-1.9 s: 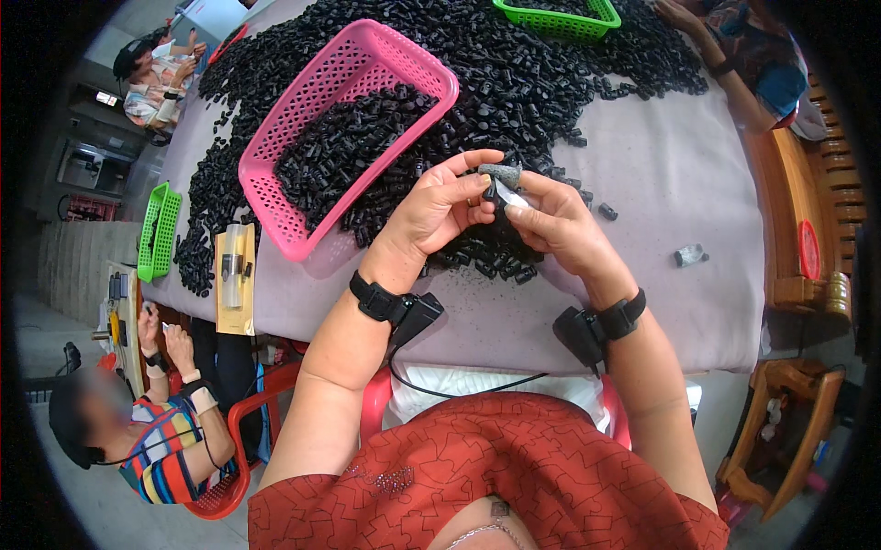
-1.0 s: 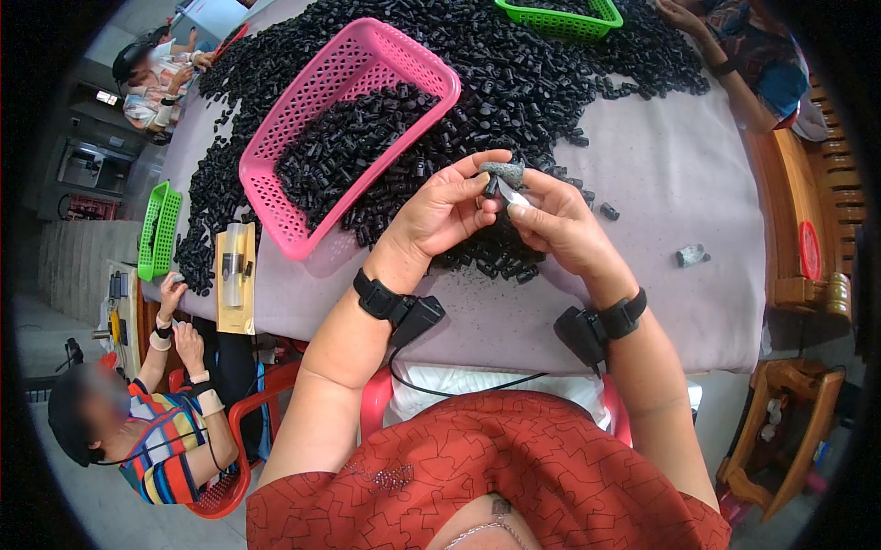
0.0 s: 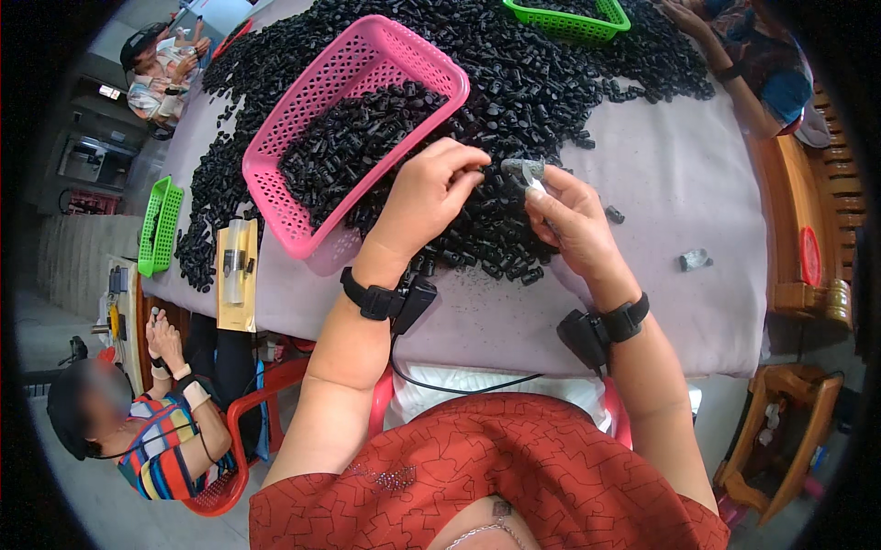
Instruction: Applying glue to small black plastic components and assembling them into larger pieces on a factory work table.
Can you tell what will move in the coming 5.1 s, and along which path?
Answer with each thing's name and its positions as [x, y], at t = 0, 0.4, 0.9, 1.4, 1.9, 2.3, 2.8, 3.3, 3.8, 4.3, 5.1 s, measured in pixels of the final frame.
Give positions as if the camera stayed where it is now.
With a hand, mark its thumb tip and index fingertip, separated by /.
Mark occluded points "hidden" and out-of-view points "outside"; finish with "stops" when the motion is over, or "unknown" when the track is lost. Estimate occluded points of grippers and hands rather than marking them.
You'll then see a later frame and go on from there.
small trimming knife with a shiny blade: [535, 184] [531, 184] [537, 184] [539, 183] [541, 182] [544, 180] [516, 203] [515, 205] [522, 192] [515, 202] [516, 203]
small black plastic component: hidden hidden [513, 185] [525, 213] [522, 192] [519, 189] [496, 176] stops
left hand: [475, 177]/[480, 161] [475, 194]/[476, 180] [503, 193]/[506, 180] [516, 211]/[526, 200] [508, 187]/[514, 176] [509, 193]/[514, 182] [484, 163]/[494, 168] stops
right hand: [528, 188]/[523, 190] [525, 192]/[516, 187] [523, 191]/[525, 187] [526, 191]/[526, 185] [525, 192]/[525, 182] [528, 188]/[526, 177] [512, 214]/[506, 168] [512, 218]/[503, 170] [516, 206]/[503, 182] [512, 213]/[500, 173] [512, 216]/[500, 172]

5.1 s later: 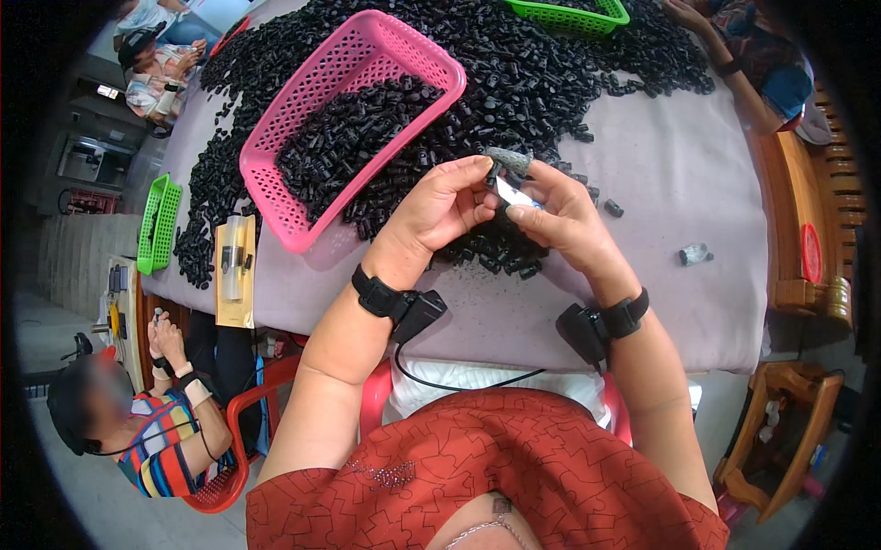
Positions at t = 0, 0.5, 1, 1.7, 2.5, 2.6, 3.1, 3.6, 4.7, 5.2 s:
small trimming knife with a shiny blade: [515, 197] [521, 190] [515, 196] [538, 174] [528, 180] [520, 189] [515, 195] [543, 166] [522, 148] [521, 139]
left hand: [480, 158]/[496, 167] [484, 162]/[497, 176] [486, 159]/[501, 170] [480, 157]/[495, 156] [471, 152]/[487, 147] [476, 156]/[488, 150] [487, 163]/[496, 154] [425, 116]/[421, 102] [493, 171]/[491, 151] [466, 143]/[471, 135]
right hand: [511, 209]/[499, 165] [514, 206]/[503, 166] [513, 206]/[499, 166] [529, 179]/[520, 161] [520, 189]/[511, 163] [514, 201]/[506, 161] [511, 207]/[498, 168] [534, 170]/[531, 167] [516, 162]/[519, 143] [516, 153]/[518, 136]

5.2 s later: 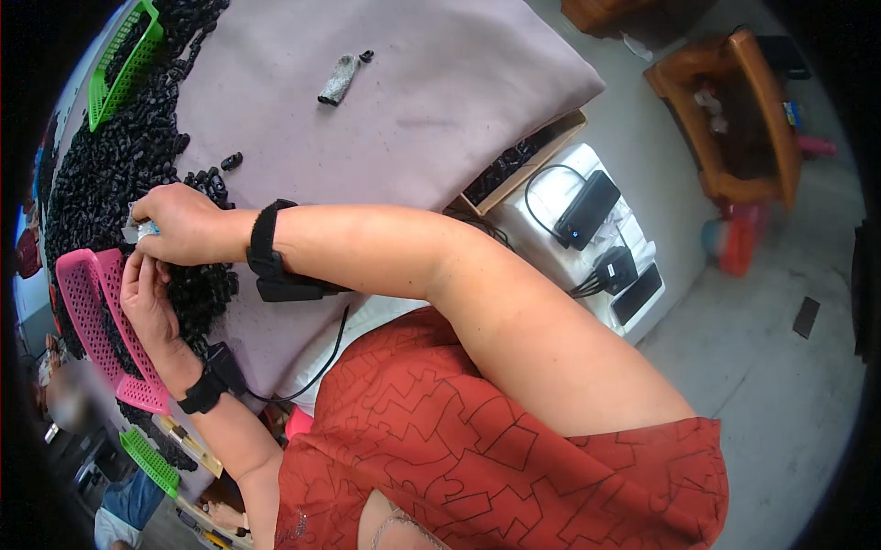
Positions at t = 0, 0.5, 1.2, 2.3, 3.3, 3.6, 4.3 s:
small trimming knife with a shiny blade: [143, 230] [147, 235] [167, 279] [175, 273] [165, 251] [166, 249] [171, 273]
left hand: [148, 256]/[148, 243] [151, 255]/[147, 238] [146, 281]/[146, 261] [155, 276]/[159, 239] [145, 276]/[151, 257] [143, 276]/[149, 249] [148, 275]/[149, 240]
right hand: [146, 245]/[144, 226] [146, 249]/[143, 234] [170, 297]/[147, 260] [174, 287]/[158, 263] [168, 265]/[155, 249] [167, 263]/[154, 246] [171, 288]/[156, 265]

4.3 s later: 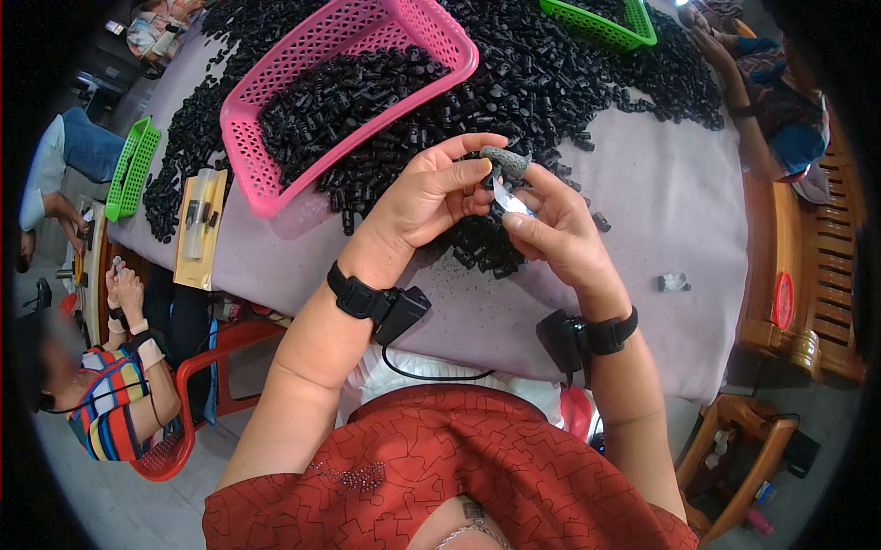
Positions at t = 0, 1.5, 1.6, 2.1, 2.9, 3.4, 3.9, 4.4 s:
small trimming knife with a shiny blade: [511, 202] [520, 197] [520, 197] [519, 195] [553, 168] [550, 168] [533, 178] [510, 200]
small black plastic component: hidden hidden hidden hidden hidden [500, 186] [487, 153] [491, 169]
left hand: [484, 160]/[503, 139] [485, 167]/[505, 142] [486, 167]/[506, 143] [488, 166]/[507, 144] [492, 156]/[497, 136] [496, 190]/[500, 173] [478, 145]/[485, 136] [487, 151]/[499, 136]
right hand: [507, 215]/[493, 166] [513, 212]/[496, 169] [513, 210]/[497, 169] [512, 208]/[496, 168] [545, 174]/[532, 157] [542, 173]/[531, 158] [523, 188]/[513, 157] [507, 212]/[497, 160]

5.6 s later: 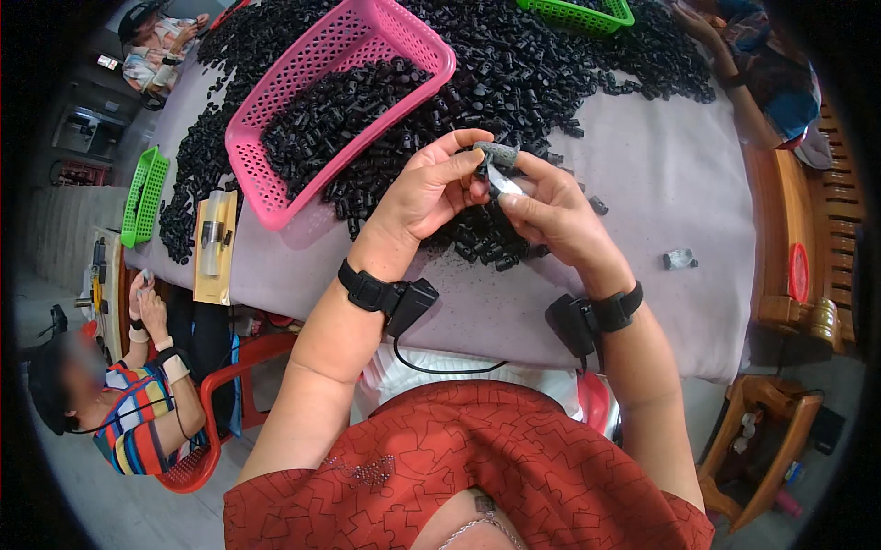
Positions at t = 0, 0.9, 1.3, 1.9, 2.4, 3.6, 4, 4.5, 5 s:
small trimming knife with a shiny blade: [505, 186] [502, 187] [503, 188] [505, 187] [523, 169] [523, 166] [523, 166] [521, 164] [508, 179]
small black plastic component: [483, 165] [479, 167] [481, 167] [484, 168] [443, 128] hidden hidden hidden hidden
small black plastic component: hidden hidden hidden hidden hidden [482, 152] [484, 149] [499, 163] [490, 171]
left hand: [476, 152]/[491, 138] [475, 150]/[492, 137] [477, 150]/[491, 137] [479, 151]/[492, 138] [426, 119]/[427, 104] [485, 162]/[492, 147] [472, 145]/[489, 138] [498, 170]/[511, 165] [481, 157]/[494, 155]
right hand: [504, 194]/[486, 162] [500, 195]/[483, 158] [503, 196]/[485, 159] [502, 195]/[485, 157] [513, 176]/[500, 162] [515, 171]/[506, 164] [517, 172]/[505, 160] [515, 172]/[503, 154] [506, 185]/[494, 147]

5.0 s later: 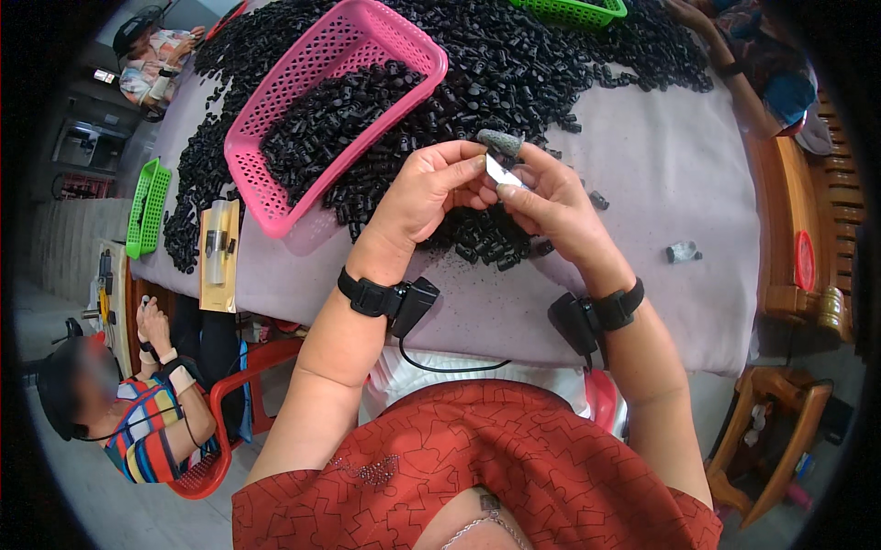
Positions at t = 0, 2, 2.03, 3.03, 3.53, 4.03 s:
small black plastic component: [487, 170] [472, 159] [471, 158] [478, 165] stops
left hand: [478, 157]/[491, 154] [464, 145]/[474, 154] [462, 143]/[472, 151] [467, 146]/[481, 156] stops
right hand: [503, 184]/[490, 146] [499, 199]/[484, 155] [501, 198]/[486, 157] [495, 199]/[483, 155] [503, 190]/[486, 159] [499, 201]/[483, 155]

